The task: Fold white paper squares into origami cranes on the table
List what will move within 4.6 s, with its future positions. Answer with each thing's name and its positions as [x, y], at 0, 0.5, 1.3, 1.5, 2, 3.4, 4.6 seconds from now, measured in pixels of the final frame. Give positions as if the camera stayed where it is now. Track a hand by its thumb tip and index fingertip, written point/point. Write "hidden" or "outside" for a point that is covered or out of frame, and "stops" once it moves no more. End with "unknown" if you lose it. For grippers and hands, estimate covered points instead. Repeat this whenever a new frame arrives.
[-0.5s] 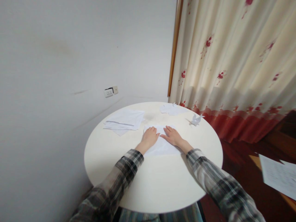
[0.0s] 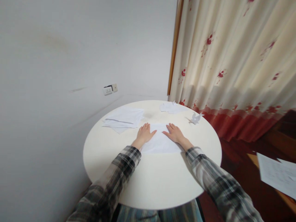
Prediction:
white paper square: [160, 138] [160, 138] [162, 135] [161, 133] [161, 131] [162, 136] [161, 135]
left hand: [156, 130]/[150, 124] [152, 129]/[147, 122] [155, 134]/[155, 129] [154, 132]/[154, 128] [153, 132]/[152, 126] [152, 130]/[151, 125] [150, 126]/[151, 125]

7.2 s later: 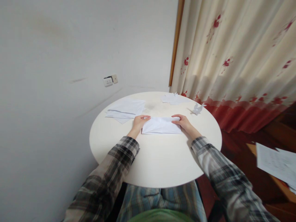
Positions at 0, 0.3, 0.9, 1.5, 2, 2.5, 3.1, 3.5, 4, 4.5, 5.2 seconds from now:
left hand: [151, 118]/[150, 117] [150, 121]/[152, 117] [164, 128]/[163, 122] [162, 126]/[163, 121] [162, 126]/[164, 122] [163, 126]/[164, 122] [159, 124]/[156, 119] [159, 124]/[156, 119] [158, 125]/[162, 121] stops
right hand: [172, 122]/[172, 118] [172, 123]/[172, 118] [173, 121]/[173, 114] [163, 126]/[160, 120] [163, 126]/[160, 120] [163, 126]/[160, 120] [164, 125]/[162, 120] [168, 123]/[169, 120] [168, 122]/[171, 117] [174, 118]/[180, 111] [170, 123]/[176, 111]

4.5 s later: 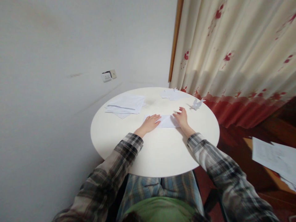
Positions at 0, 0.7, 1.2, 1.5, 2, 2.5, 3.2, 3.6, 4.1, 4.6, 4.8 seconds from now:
right hand: [173, 114]/[179, 107] [170, 119]/[176, 107] [170, 121]/[163, 118] [169, 122]/[163, 120] [165, 125]/[163, 123] [164, 124]/[162, 125] [163, 124]/[162, 126] [163, 125]/[162, 126] [163, 124]/[162, 125] [164, 124]/[161, 121] [164, 124]/[161, 120]

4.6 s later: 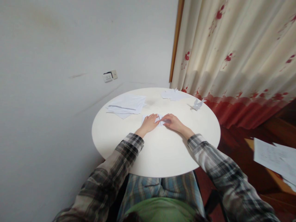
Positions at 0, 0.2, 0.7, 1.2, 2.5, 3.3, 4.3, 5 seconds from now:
left hand: [159, 121]/[159, 117] [159, 121]/[159, 117] [161, 120]/[164, 117] [162, 124]/[165, 120] [163, 126]/[165, 120] [166, 130]/[166, 120] [154, 111]/[160, 111] [158, 116]/[158, 124]
right hand: [164, 124]/[161, 121] [165, 124]/[162, 120] [165, 124]/[161, 120] [169, 120]/[168, 118] [174, 131]/[168, 118] [170, 116]/[168, 115] [169, 126]/[165, 120] [176, 116]/[178, 112]

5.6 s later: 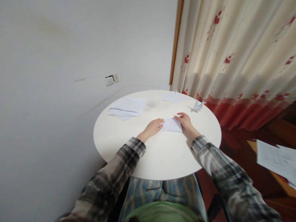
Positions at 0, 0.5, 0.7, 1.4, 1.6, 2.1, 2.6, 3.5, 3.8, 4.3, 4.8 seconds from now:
left hand: [164, 125]/[166, 123] [164, 126]/[164, 121] [163, 126]/[164, 121] [160, 125]/[162, 119] [160, 125]/[162, 119] [160, 124]/[161, 119] [164, 125]/[161, 119] [162, 127]/[166, 122] [162, 125]/[166, 121] stops
right hand: [174, 117]/[176, 115] [171, 122]/[173, 112] [170, 123]/[168, 117] [168, 128]/[166, 127] [167, 128]/[166, 128] [167, 128]/[165, 129] [168, 128]/[165, 129] [169, 121]/[168, 118] [168, 126]/[167, 118] [174, 133]/[168, 121] [176, 136]/[168, 123]

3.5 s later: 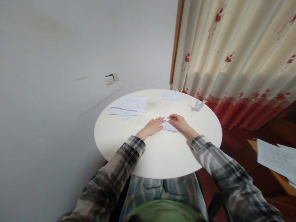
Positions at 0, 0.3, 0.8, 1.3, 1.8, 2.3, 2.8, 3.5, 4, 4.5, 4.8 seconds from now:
white paper square: [166, 125] [166, 126] [166, 126] [166, 126] [166, 127] [165, 126] [165, 124] [161, 122] stops
left hand: [162, 126]/[166, 121] [162, 125]/[166, 120] [162, 125]/[165, 120] [162, 125]/[165, 119] [163, 125]/[166, 120] [164, 125]/[165, 119] [160, 122]/[164, 119] [157, 118]/[160, 116] [162, 118]/[161, 114] [164, 125]/[164, 115] [163, 123]/[163, 115]
right hand: [169, 120]/[168, 117] [168, 125]/[168, 117] [174, 132]/[169, 120] [176, 135]/[169, 122] [172, 131]/[169, 120] [167, 122]/[164, 118] [167, 119]/[166, 115] [166, 119]/[163, 118] stops

